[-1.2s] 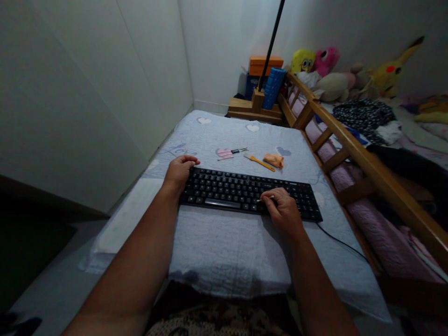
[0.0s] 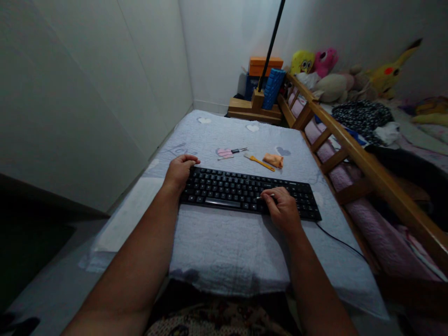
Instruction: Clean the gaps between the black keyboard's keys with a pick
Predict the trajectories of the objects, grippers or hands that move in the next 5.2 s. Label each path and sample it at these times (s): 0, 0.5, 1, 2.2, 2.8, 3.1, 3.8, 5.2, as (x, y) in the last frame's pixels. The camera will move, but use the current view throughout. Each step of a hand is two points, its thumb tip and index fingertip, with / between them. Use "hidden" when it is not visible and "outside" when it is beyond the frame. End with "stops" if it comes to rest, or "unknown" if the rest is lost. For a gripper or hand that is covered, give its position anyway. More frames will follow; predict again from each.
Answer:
thin white-tipped cleaning pick: (266, 195) (270, 196) (268, 196) (276, 196) (268, 197) (267, 195) (278, 197) (282, 197)
right hand: (265, 194)/(260, 198) (270, 194)/(265, 198) (267, 194)/(263, 199) (275, 195)/(270, 198) (267, 195)/(263, 198) (266, 195)/(261, 198) (278, 195)/(274, 198) (281, 196)/(277, 199)

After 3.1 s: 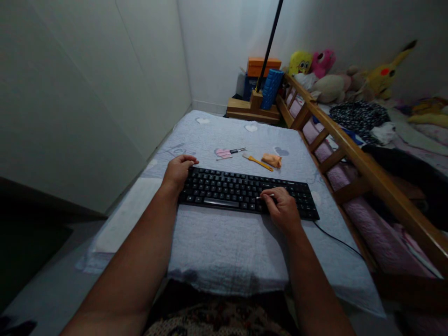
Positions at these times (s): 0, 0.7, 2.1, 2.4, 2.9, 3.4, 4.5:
thin white-tipped cleaning pick: (265, 195) (277, 196) (280, 197) (281, 199) (280, 196) (280, 200) (269, 201)
right hand: (264, 194)/(260, 198) (277, 195)/(272, 198) (280, 195)/(276, 198) (279, 197)/(275, 201) (279, 194)/(275, 197) (279, 196)/(275, 201) (268, 198)/(264, 202)

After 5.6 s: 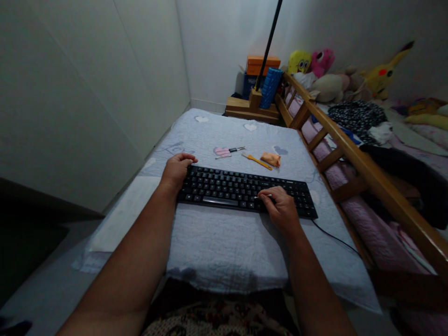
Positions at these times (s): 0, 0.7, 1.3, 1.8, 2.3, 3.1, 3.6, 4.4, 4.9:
thin white-tipped cleaning pick: (262, 196) (263, 196) (263, 199) (263, 196) (267, 199) (266, 199) (274, 198) (280, 196) (279, 196)
right hand: (262, 195)/(257, 198) (262, 195)/(257, 198) (262, 197)/(258, 202) (262, 195)/(257, 199) (266, 197)/(262, 201) (266, 197)/(261, 201) (274, 195)/(270, 199) (280, 193)/(275, 198) (279, 193)/(275, 198)

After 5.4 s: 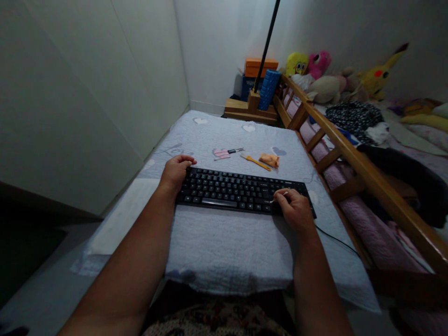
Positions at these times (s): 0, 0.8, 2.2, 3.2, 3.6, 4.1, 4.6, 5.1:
thin white-tipped cleaning pick: (278, 198) (276, 196) (265, 195) (262, 199) (261, 196) (262, 199) stops
right hand: (278, 194)/(274, 199) (275, 193)/(271, 196) (264, 194)/(259, 196) (261, 197)/(257, 201) (260, 195)/(256, 198) (261, 197)/(256, 202) (262, 197)/(257, 202) (264, 197)/(260, 202)

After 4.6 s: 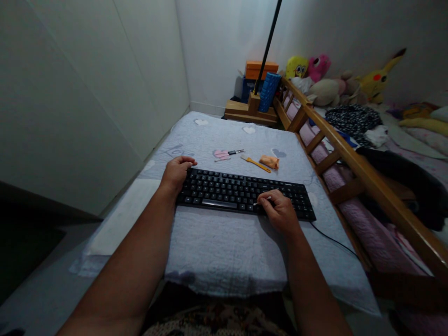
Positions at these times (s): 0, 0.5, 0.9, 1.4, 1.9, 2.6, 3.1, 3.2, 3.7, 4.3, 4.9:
thin white-tipped cleaning pick: (262, 202) (265, 201) (269, 201) (277, 201) (278, 201) (271, 201) stops
right hand: (262, 199)/(258, 203) (265, 199)/(260, 203) (269, 198)/(265, 203) (276, 197)/(272, 202) (277, 198)/(273, 202) (270, 198)/(266, 202) (269, 198)/(265, 202) (269, 199)/(265, 203) (269, 200)/(265, 205) (269, 199)/(265, 204) (271, 198)/(267, 202)

